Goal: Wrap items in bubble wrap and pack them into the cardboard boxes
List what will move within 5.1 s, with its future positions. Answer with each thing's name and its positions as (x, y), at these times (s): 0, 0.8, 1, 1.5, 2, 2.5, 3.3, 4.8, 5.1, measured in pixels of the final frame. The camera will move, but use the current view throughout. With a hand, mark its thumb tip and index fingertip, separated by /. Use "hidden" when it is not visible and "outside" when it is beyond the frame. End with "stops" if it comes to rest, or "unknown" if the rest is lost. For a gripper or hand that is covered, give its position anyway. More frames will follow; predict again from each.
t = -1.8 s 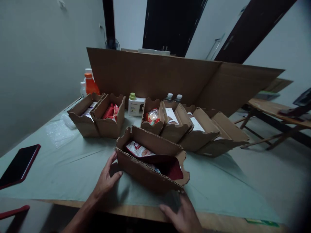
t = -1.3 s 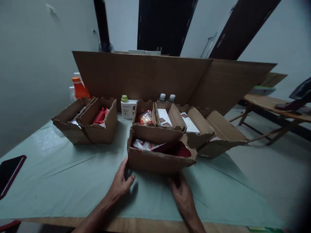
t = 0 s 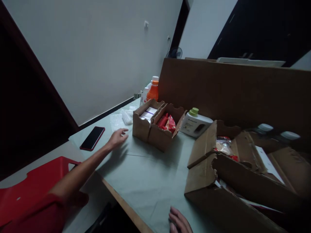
long bubble wrap strip: (127, 116) (130, 147) (164, 202) outside outside outside outside (167, 197) (167, 197)
left hand: (128, 136)/(129, 131) (122, 151)/(124, 140) (153, 196)/(154, 177) outside (155, 198)/(153, 196) (154, 180)/(160, 172) (149, 201)/(155, 195) (151, 204)/(157, 186) (151, 213)/(156, 194)

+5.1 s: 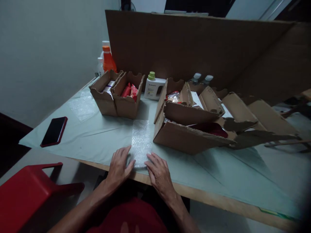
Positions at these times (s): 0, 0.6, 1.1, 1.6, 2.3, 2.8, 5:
cardboard box with maroon and white pouches: (191, 131) (191, 131) (191, 131) (191, 131) (191, 131) (195, 133) (154, 132)
long bubble wrap strip: (141, 145) (139, 146) (141, 150) (142, 155) (159, 173) (271, 111) (167, 136)
left hand: (131, 160)/(132, 147) (130, 160)/(132, 150) (131, 156)/(133, 147) (136, 154)/(137, 145) (150, 176)/(156, 161) (163, 134)/(174, 133) (139, 145)/(131, 137)
right hand: (151, 166)/(143, 163) (147, 165)/(142, 160) (144, 166)/(141, 159) (145, 166)/(143, 159) (160, 178)/(158, 174) (244, 134)/(247, 126) unknown

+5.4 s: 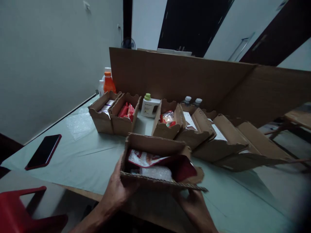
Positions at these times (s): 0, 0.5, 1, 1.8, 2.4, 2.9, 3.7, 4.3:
cardboard box with maroon and white pouches: (158, 167) (131, 147) (134, 141) (149, 120) (148, 114) stops
cardboard box with red snack packets: (125, 114) (125, 114) (125, 114) (125, 114) (123, 118) (154, 181) (167, 150) (164, 149)
left hand: (139, 178)/(127, 153) (122, 174)/(106, 158) (132, 180)/(118, 160) (151, 151)/(142, 135) (108, 163)/(105, 153) (110, 173)/(103, 153) (140, 162)/(136, 144) (135, 158)/(134, 147)
right hand: (174, 187)/(172, 180) (149, 147)/(158, 133) (150, 140)/(151, 130) (155, 146)/(151, 145) (128, 127)/(122, 126) (190, 185)/(187, 176) (186, 160)/(180, 155) (184, 158)/(180, 153)

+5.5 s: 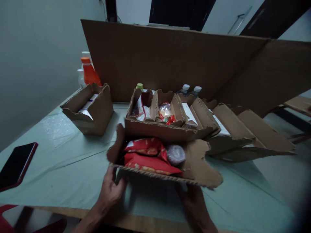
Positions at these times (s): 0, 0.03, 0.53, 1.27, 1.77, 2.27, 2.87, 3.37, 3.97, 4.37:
cardboard box with red snack packets: (160, 157) (165, 156) (179, 165) (169, 162) (117, 171) (123, 151) (113, 136) (120, 112) (115, 110) (115, 110)
cardboard box with white and purple packs: (90, 109) (90, 109) (90, 109) (90, 109) (90, 109) (90, 109) (90, 109) (90, 109) (89, 112) (66, 170)
left hand: (125, 177)/(123, 169) (127, 176)/(125, 164) (134, 179)/(127, 158) (129, 184)/(122, 158) (84, 161)/(86, 148) (99, 164)/(101, 149) (96, 162)/(100, 156) (108, 132)/(107, 136) (77, 123)/(80, 127) (93, 191)/(92, 186)
right hand: (175, 184)/(174, 177) (177, 182)/(176, 175) (181, 189)/(183, 181) (181, 202)/(184, 186) (146, 215)/(145, 194) unknown

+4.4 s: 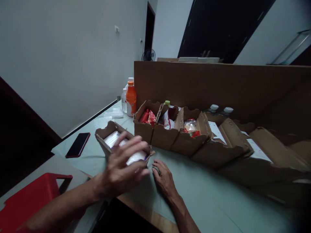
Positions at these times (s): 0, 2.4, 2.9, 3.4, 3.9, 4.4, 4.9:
cardboard box with white and purple packs: (121, 148) (173, 153) stops
short bubble wrap sheet: (117, 113) (117, 113) (118, 113) (112, 149) (143, 204) (144, 201) (157, 206)
left hand: (137, 162)/(136, 161) (106, 126)/(104, 115) (118, 118)/(118, 115) (114, 151)/(114, 148) (142, 209)/(146, 201) (123, 216)/(122, 217) (138, 196)/(132, 202)

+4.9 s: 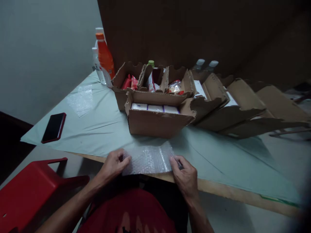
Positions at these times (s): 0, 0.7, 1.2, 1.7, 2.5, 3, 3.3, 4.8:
cardboard box with white and purple packs: (158, 115) (158, 115) (158, 115) (158, 115) (158, 115) (158, 115) (158, 115) (106, 129)
short bubble wrap sheet: (148, 160) (149, 154) (150, 154) (155, 154) (157, 106) (161, 108) (159, 108) (109, 127)
left hand: (130, 157)/(126, 163) (132, 154)/(136, 153) (130, 150)/(129, 145) (132, 153)/(134, 144) (147, 106)/(134, 115) (148, 106)/(143, 102) (147, 106)/(144, 107) (98, 150)/(86, 139)
right hand: (171, 157)/(169, 159) (158, 160)/(155, 151) (170, 147)/(169, 145) (174, 159)/(172, 152) (181, 111)/(187, 118) (181, 101)/(181, 100) (176, 104)/(177, 108) (131, 132)/(134, 109)

